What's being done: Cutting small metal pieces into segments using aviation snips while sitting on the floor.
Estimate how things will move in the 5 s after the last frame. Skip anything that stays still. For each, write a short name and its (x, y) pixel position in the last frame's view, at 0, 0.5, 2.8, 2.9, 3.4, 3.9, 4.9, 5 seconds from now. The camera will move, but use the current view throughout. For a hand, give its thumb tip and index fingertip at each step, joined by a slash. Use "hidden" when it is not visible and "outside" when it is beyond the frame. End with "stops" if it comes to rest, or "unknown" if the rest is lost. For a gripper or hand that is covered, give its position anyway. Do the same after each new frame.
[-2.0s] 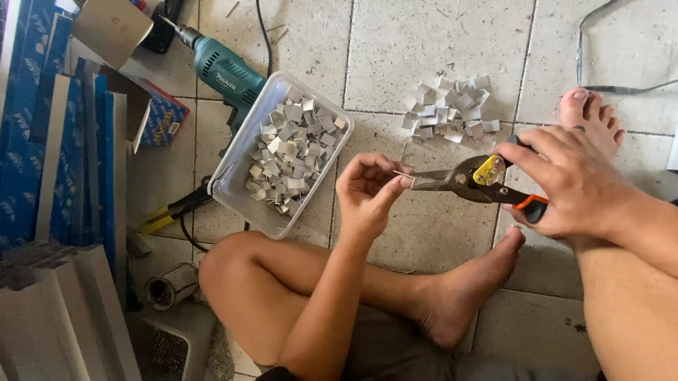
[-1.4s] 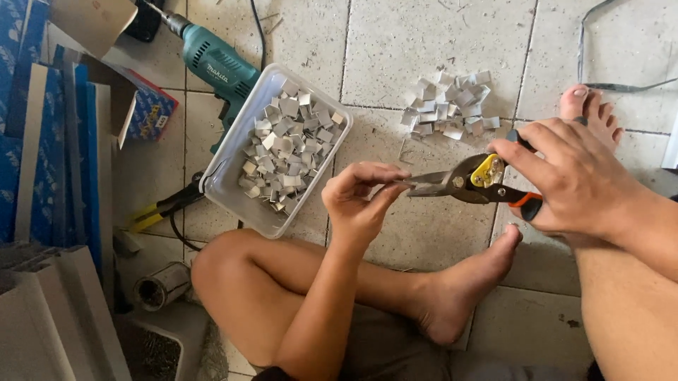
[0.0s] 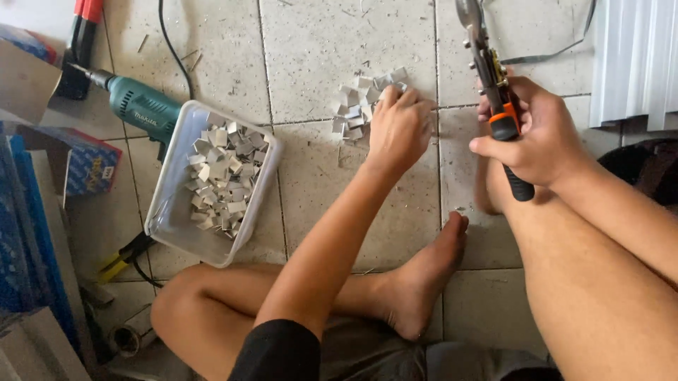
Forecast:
aviation snips: (492, 79) (496, 64) (506, 75) (505, 78) (485, 111) (462, 150) (459, 183) (457, 184)
small metal angle piece: hidden (391, 149) (338, 143) (340, 147) (335, 171) (343, 188) (351, 207) (351, 207)
left hand: (424, 120)/(431, 105) (415, 143)/(412, 138) (347, 145)/(339, 132) (345, 153)/(341, 136) (339, 174)/(330, 160) (351, 191)/(341, 186) (355, 212)/(341, 207) (354, 212)/(340, 208)
right hand: (479, 146)/(480, 92) (487, 134)/(492, 101) (557, 98)/(548, 23) (552, 108)/(546, 31) unknown

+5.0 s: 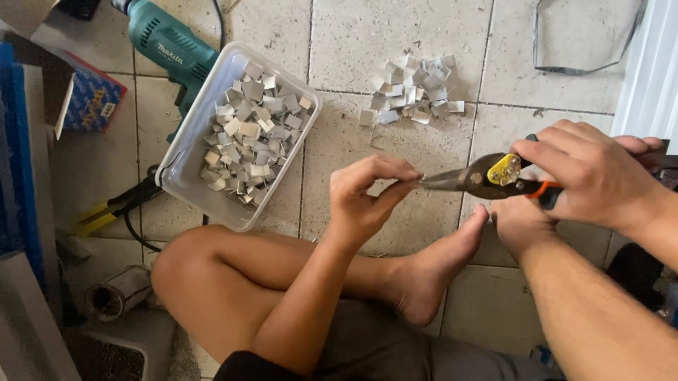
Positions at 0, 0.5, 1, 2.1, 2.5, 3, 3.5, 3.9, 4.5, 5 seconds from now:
aviation snips: (502, 177) (490, 183) (493, 172) (527, 96) (519, 104) (496, 130) (486, 172) (487, 181) stops
small metal angle piece: (420, 180) (411, 190) (404, 189) hidden hidden hidden hidden hidden hidden hidden
small metal angle piece: (367, 117) (367, 117) (367, 117) (367, 117) (373, 114) (400, 147) (401, 177) (392, 189) stops
left hand: (418, 186)/(411, 178) (411, 195)/(403, 184) (403, 195)/(397, 186) (372, 112)/(373, 98) (377, 124)/(374, 99) (402, 151)/(400, 143) (401, 184)/(388, 175) (395, 195)/(388, 186) (395, 195)/(388, 186) (399, 201)/(389, 188)
right hand: (538, 191)/(518, 147) (509, 204)/(504, 149) (526, 189)/(504, 125) (563, 142)/(561, 84) (558, 145)/(554, 91) (524, 173)/(518, 103) (509, 206)/(496, 135) (514, 200)/(506, 154) (519, 189)/(506, 146) (514, 206)/(502, 138)

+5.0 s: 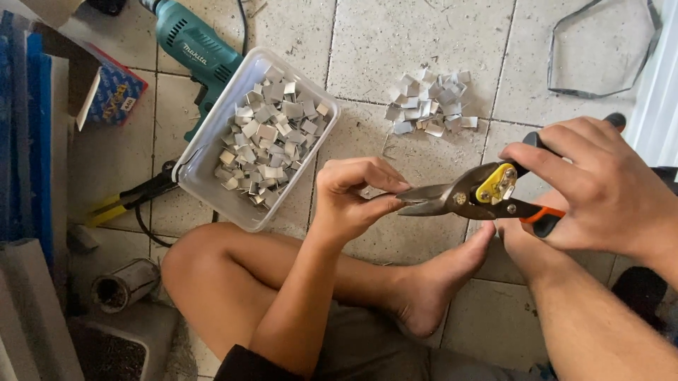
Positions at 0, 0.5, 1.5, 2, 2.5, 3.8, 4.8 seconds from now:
aviation snips: (492, 192) (493, 181) (586, 104) (521, 152) (498, 186) (515, 184) (509, 154)
small metal angle piece: (403, 127) (403, 127) (400, 134) (418, 149) (418, 167) (418, 191) (352, 132)
left hand: (409, 208)/(400, 194) (406, 202)/(390, 197) (394, 148)/(395, 140) (421, 158)/(421, 141) (420, 176)/(398, 157) (417, 198)/(393, 183) (346, 143)/(347, 140)
right hand: (520, 217)/(511, 151) (543, 176)/(531, 158) (576, 176)/(598, 110) (552, 205)/(549, 131) (540, 224)/(521, 159) (555, 183)/(548, 155) (551, 156)/(550, 124)

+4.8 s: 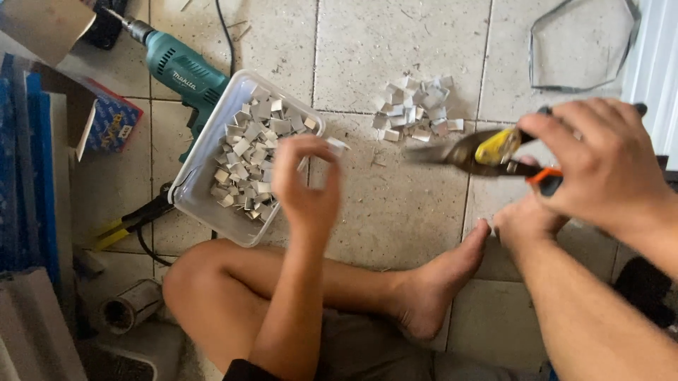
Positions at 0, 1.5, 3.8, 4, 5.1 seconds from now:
aviation snips: (494, 153) (498, 162) (520, 127) (495, 150) (486, 178)
small metal angle piece: hidden hidden (393, 148) (415, 175) (389, 204)
left hand: (331, 154)/(330, 152) (429, 177)/(419, 147) (400, 147)/(411, 135) (416, 181)/(410, 139) (394, 204)/(350, 164)
right hand: (536, 153)/(530, 122) (549, 179)/(523, 133) (627, 155)/(636, 100) (527, 190)/(516, 116) (519, 172)/(494, 132)

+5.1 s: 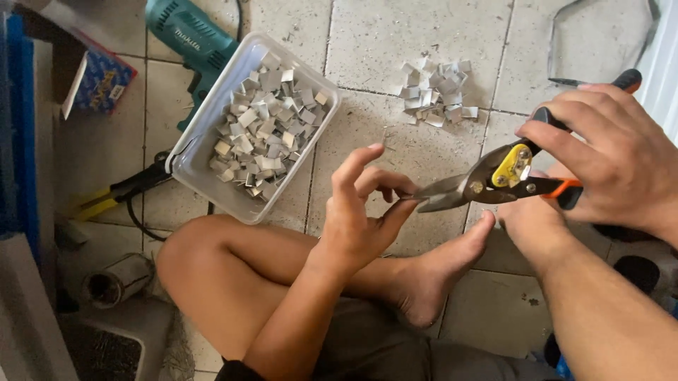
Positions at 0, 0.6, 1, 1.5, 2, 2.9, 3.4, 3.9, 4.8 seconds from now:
aviation snips: (506, 176) (497, 121) (532, 86) (507, 99) (503, 99) (502, 174) (502, 186) (493, 180) (486, 196)
small metal angle piece: (411, 197) (348, 147) hidden hidden hidden hidden hidden hidden hidden
small metal angle piece: hidden hidden hidden (414, 124) (401, 136) (407, 171) (398, 197) (396, 202) (386, 208)
left hand: (412, 197)/(374, 150) (344, 148)/(339, 141) (396, 134)/(391, 117) (419, 129)/(415, 121) (397, 148)/(401, 117) (405, 175)/(400, 166) (402, 200)/(395, 192) (400, 205)/(392, 198) (395, 210)/(383, 206)
right hand: (541, 172)/(523, 127) (534, 124)/(528, 96) (527, 139)/(541, 104) (513, 150)/(525, 113) (515, 150)/(524, 109) (515, 205)/(512, 141) (524, 201)/(511, 158) (503, 206)/(494, 131) (520, 206)/(483, 151)

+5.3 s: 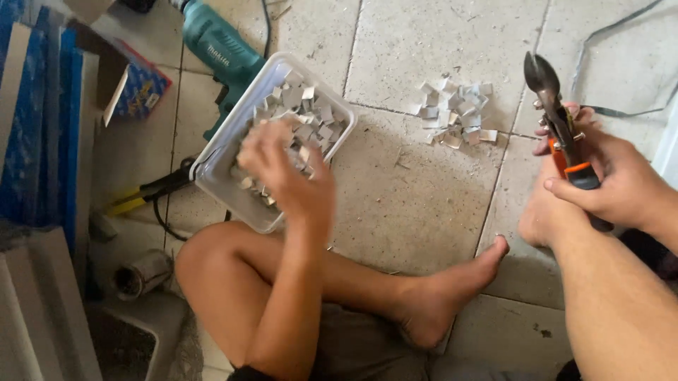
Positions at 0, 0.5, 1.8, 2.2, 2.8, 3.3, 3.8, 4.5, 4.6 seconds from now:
aviation snips: (558, 122) (551, 126) (498, 191) (497, 198) (553, 118) (547, 119) (505, 169) (490, 208) (488, 211)
small metal angle piece: hidden (432, 138) (417, 186) (406, 195) hidden hidden hidden hidden hidden
small metal angle piece: hidden hidden hidden hidden hidden (426, 124) (417, 165) (400, 210) (396, 214)
left hand: (305, 141)/(293, 117) (434, 143)/(433, 139) (414, 190)/(409, 182) (407, 200)/(398, 193) (341, 161)/(326, 130) (433, 140)/(429, 125) (415, 174)/(404, 163) (402, 214)/(390, 205) (397, 219)/(384, 210)
right hand: (557, 189)/(547, 141) (555, 194)/(539, 147) (536, 222)/(518, 164) (537, 210)/(518, 177) (545, 174)/(550, 135) (549, 179)/(548, 150) (533, 207)/(517, 152) (513, 207)/(505, 177) (522, 212)/(505, 177)

